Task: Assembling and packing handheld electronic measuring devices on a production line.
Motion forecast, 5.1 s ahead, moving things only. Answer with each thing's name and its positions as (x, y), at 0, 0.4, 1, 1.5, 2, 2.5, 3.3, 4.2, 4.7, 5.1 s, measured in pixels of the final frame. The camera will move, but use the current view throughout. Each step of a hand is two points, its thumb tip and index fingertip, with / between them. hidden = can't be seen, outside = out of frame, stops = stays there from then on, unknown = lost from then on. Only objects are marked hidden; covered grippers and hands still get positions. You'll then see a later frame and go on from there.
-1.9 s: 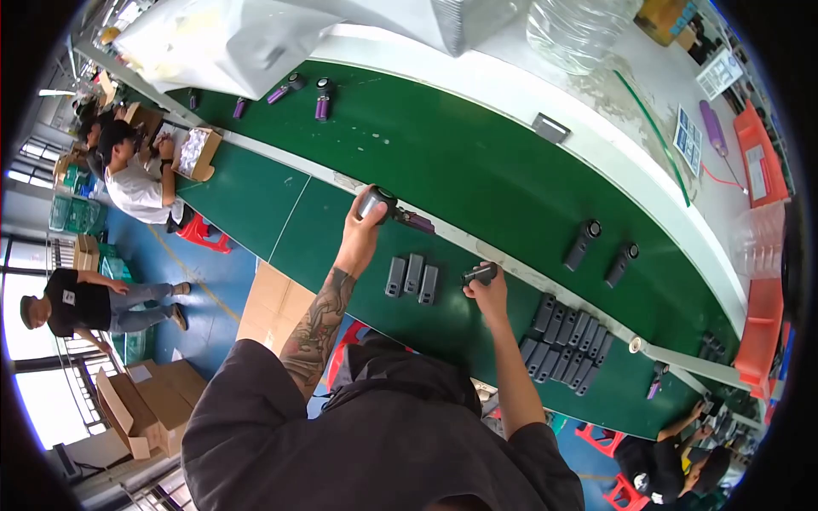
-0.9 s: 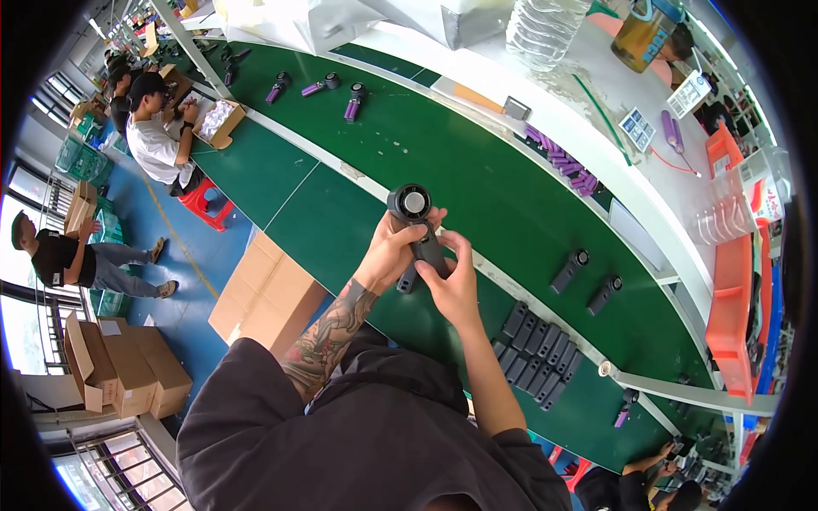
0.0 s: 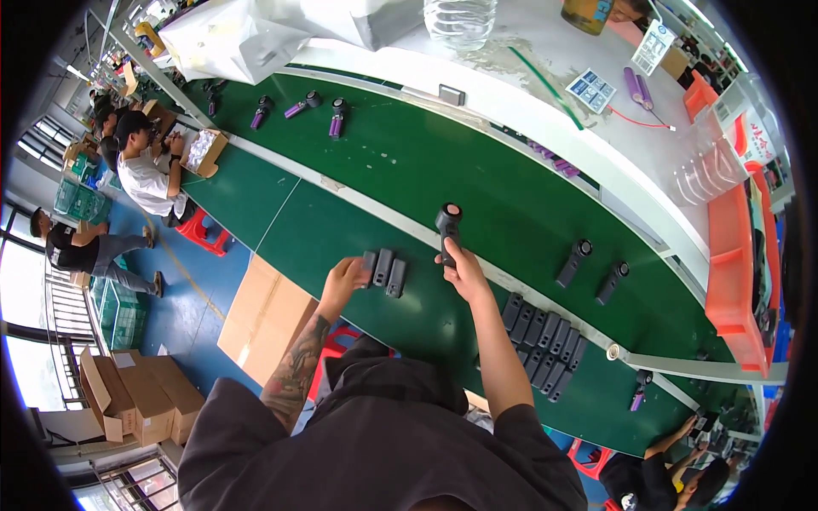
black handheld device with round head: (449, 233) (492, 215) stops
dark gray plastic handle cover: (449, 248) (489, 225) stops
thin green strip: (548, 87) (548, 87) (355, 252) (295, 310) (298, 282) (300, 278) hidden hidden hidden hidden
red plastic stool: (335, 355) (335, 355) (335, 355) (335, 355) (335, 355) (335, 355) (363, 411) (375, 424) (316, 411) (316, 411)
left hand: (356, 263)/(364, 262) (297, 427)/(300, 427) (326, 353)/(330, 351) (349, 326)/(347, 312) (333, 289)/(333, 289) (333, 285)/(332, 288) (386, 392)/(390, 395) (399, 388)/(397, 379) (342, 378)/(338, 375) (329, 339)/(327, 335)
right hand: (440, 251)/(445, 239) (466, 224)/(464, 214) (608, 163)/(602, 139) (352, 309)/(343, 301) (286, 222)/(275, 213) (267, 221)/(253, 216) (296, 150)/(287, 144) (273, 117)/(277, 91) (343, 105)/(319, 89) (348, 140)/(312, 128)

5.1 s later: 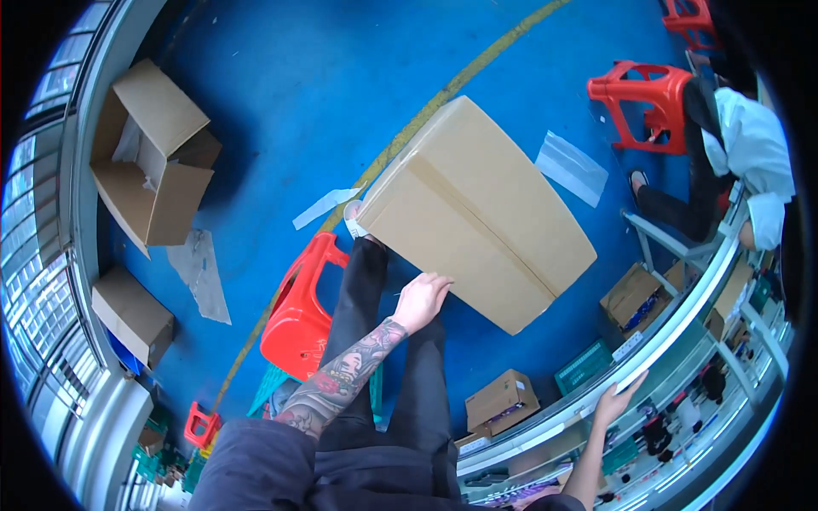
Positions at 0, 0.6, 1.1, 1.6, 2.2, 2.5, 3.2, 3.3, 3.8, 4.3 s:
thin green strip: hidden (511, 248) (507, 250) (505, 260) hidden hidden (584, 383) (599, 436) hidden hidden
left hand: (446, 288)/(449, 281) (505, 254)/(501, 249) (497, 256)/(489, 257) (491, 251)/(484, 254) (377, 172)/(371, 171) (210, 124)/(203, 130) (596, 355)/(596, 353) (597, 385)/(594, 384) (530, 308)/(521, 311) (544, 335)/(539, 334)
right hand: (617, 389)/(647, 372) (587, 338)/(604, 317) (588, 343)/(596, 327) (599, 360)/(602, 348) (617, 374)/(615, 368) (610, 363)/(609, 359) (567, 412)/(583, 400) (566, 460)/(581, 452) outside (476, 411)/(480, 411)

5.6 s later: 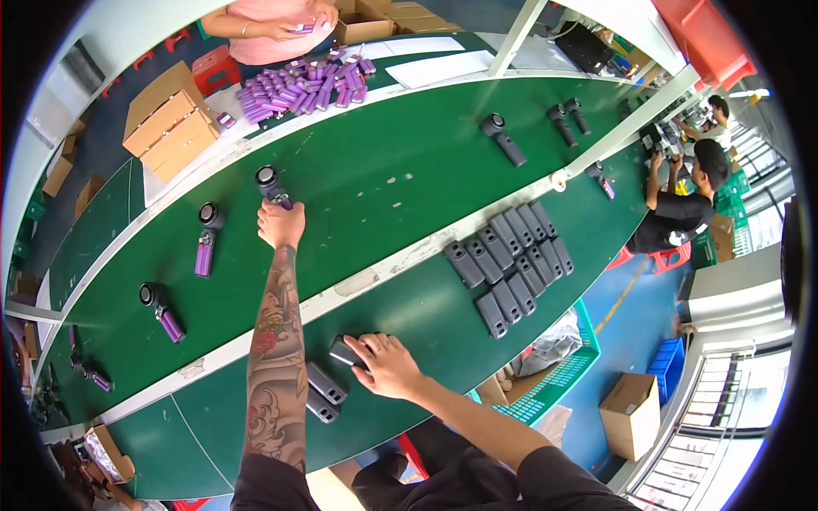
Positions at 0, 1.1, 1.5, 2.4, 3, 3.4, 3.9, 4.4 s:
black handheld device with round head: (274, 190) (321, 454) (334, 500) (421, 247) (502, 231) stops
black handheld device with round head: (207, 238) (207, 238) (207, 238) (207, 238) (272, 302) (294, 363) (305, 360) (318, 353)
dark gray plastic handle cover: (349, 354) (357, 446) (370, 467) (426, 264) (506, 246) stops
dark gray plastic handle cover: (326, 383) (326, 383) (326, 383) (326, 383) (356, 385) (392, 364) (320, 403) (337, 375)
left hand: (298, 199)/(270, 201) (323, 340)/(325, 316) (347, 336)/(342, 315) (275, 245)/(247, 233) (302, 323)/(298, 299) (292, 352)/(301, 334) (311, 347)/(318, 325) (346, 336)/(345, 317)
right hand: (364, 361)/(355, 335) (371, 363)/(355, 327) (370, 364)/(357, 322) (404, 285)/(395, 284) (375, 371)/(356, 370) (423, 350)/(404, 342) (354, 354)/(341, 328) (362, 354)/(347, 320)

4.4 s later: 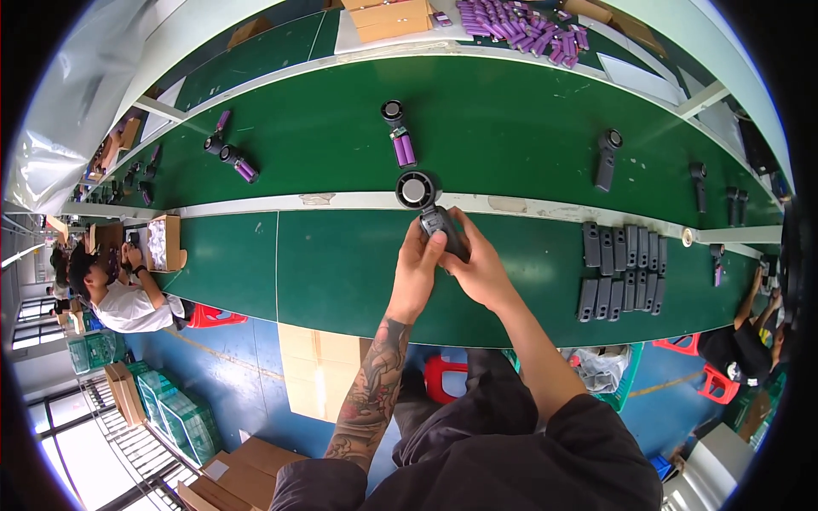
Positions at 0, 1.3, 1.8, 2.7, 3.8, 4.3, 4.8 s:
black handheld device with round head: (431, 217) (570, 166) stops
black handheld device with round head: (397, 133) (410, 212) (400, 225) (396, 263) (376, 273) (358, 272) (371, 278)
dark gray plastic handle cover: (445, 234) (571, 181) stops
dark gray plastic handle cover: (414, 292) (414, 292) (414, 292) (414, 292) (414, 292) (414, 292) (416, 270)
left hand: (440, 233)/(446, 220) (428, 246)/(419, 216) (400, 244)/(398, 219) (389, 268)/(400, 255) (372, 286)/(374, 259) (356, 276)/(365, 263) (367, 282)/(373, 263)
right hand: (442, 255)/(446, 222) (420, 229)/(415, 213) (414, 243)/(408, 232) (410, 268)/(402, 255) (400, 278)/(397, 269) (432, 282)/(415, 276) (425, 272)/(420, 246)

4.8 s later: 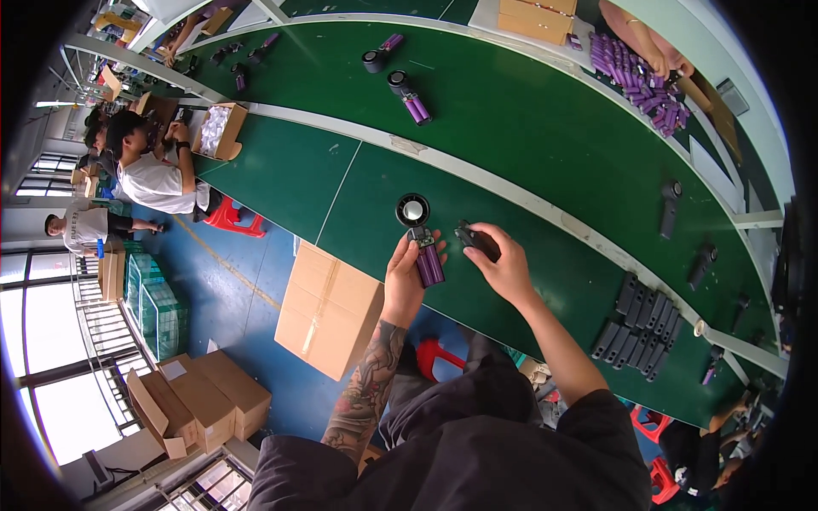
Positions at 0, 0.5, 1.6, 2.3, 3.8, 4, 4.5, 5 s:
black handheld device with round head: (421, 239) (435, 233) (581, 151) hidden hidden hidden hidden hidden
dark gray plastic handle cover: (478, 241) (449, 259) (579, 173) hidden hidden hidden hidden hidden
large cardboard box: (326, 309) (326, 309) (326, 309) (355, 301) (351, 308) (356, 310) (352, 299) (340, 289)
left hand: (413, 242)/(424, 227) (426, 247)/(432, 228) (421, 328)/(425, 326) (383, 332)/(369, 328) (385, 353)/(386, 347) (373, 340)/(377, 334) (340, 315)/(343, 308) (255, 291)/(262, 284)
right hand: (469, 254)/(475, 229) (443, 269)/(446, 237) (586, 154)/(575, 158) (450, 239)/(441, 208) (425, 355)/(427, 353) (423, 353)/(428, 351) (403, 330)/(412, 339) (402, 327)/(413, 329)

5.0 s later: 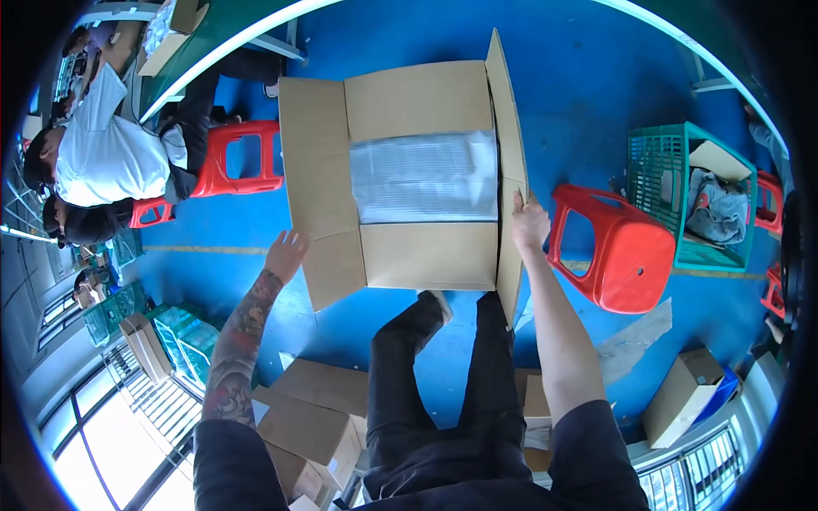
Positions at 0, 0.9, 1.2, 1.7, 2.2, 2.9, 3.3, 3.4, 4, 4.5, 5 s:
large cardboard box: (419, 179) (433, 179) (423, 174) (419, 173) (433, 180) (445, 179) (441, 177) (440, 174) (424, 162) (428, 158) (418, 175)
left hand: (300, 253)/(304, 238) (359, 214)/(363, 218) (334, 203)/(349, 212) (322, 204)/(339, 216) (346, 211)/(336, 224) (394, 134)/(402, 136) (380, 92)/(393, 85) (378, 63)/(401, 51) (409, 24)/(412, 12) (398, 26)/(393, 26) (375, 41)/(375, 34)
right hand: (517, 197)/(527, 198) (560, 201)/(566, 203) (496, 204)/(510, 195) (545, 185)/(576, 183) (520, 232)/(525, 226) (449, 235)/(462, 234) (440, 343)/(465, 343) (440, 343)/(468, 350) (442, 288)/(451, 290) (444, 286)/(448, 288) (430, 304)/(431, 301)

